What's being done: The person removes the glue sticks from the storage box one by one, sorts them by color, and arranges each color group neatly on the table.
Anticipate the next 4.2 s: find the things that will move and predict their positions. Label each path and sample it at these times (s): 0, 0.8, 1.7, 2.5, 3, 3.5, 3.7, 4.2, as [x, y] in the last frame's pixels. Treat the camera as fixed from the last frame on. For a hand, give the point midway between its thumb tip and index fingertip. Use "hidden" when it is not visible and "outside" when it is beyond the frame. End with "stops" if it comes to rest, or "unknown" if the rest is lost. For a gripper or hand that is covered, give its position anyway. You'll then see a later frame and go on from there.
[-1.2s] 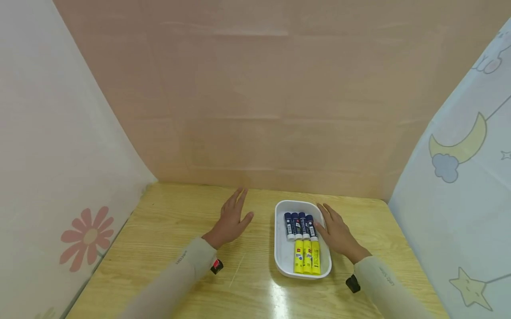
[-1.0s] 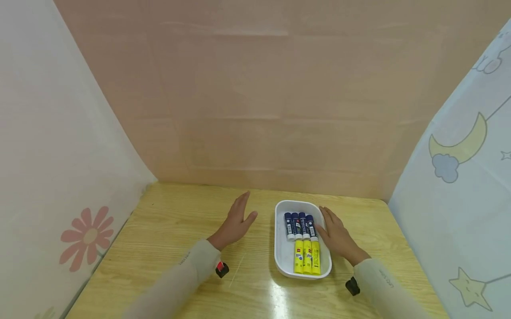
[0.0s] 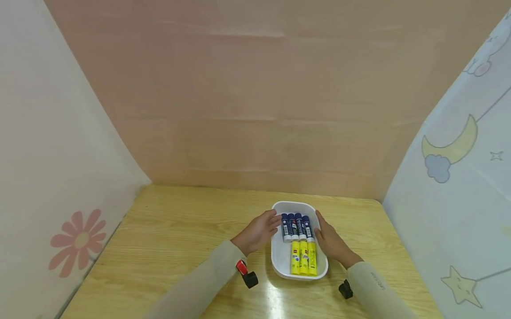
left hand: [278, 213] [280, 214] [290, 214] [291, 218] [290, 219] [291, 224] stops

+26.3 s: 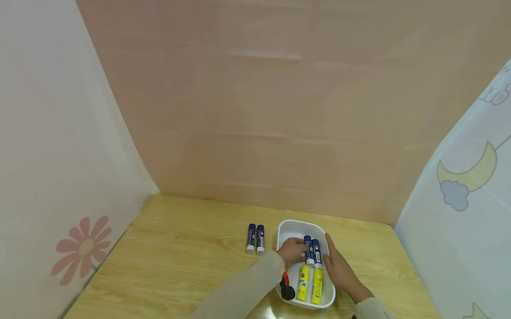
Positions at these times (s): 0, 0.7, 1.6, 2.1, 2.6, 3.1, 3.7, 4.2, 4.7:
dark blue glue stick: [308, 250] [310, 251] [312, 252] [313, 253] [313, 246] [313, 246] [305, 231] [279, 223] hidden
left hand: [312, 248] [314, 252] [315, 252] [315, 251] [316, 246] [316, 246] [306, 231] [280, 223] unknown

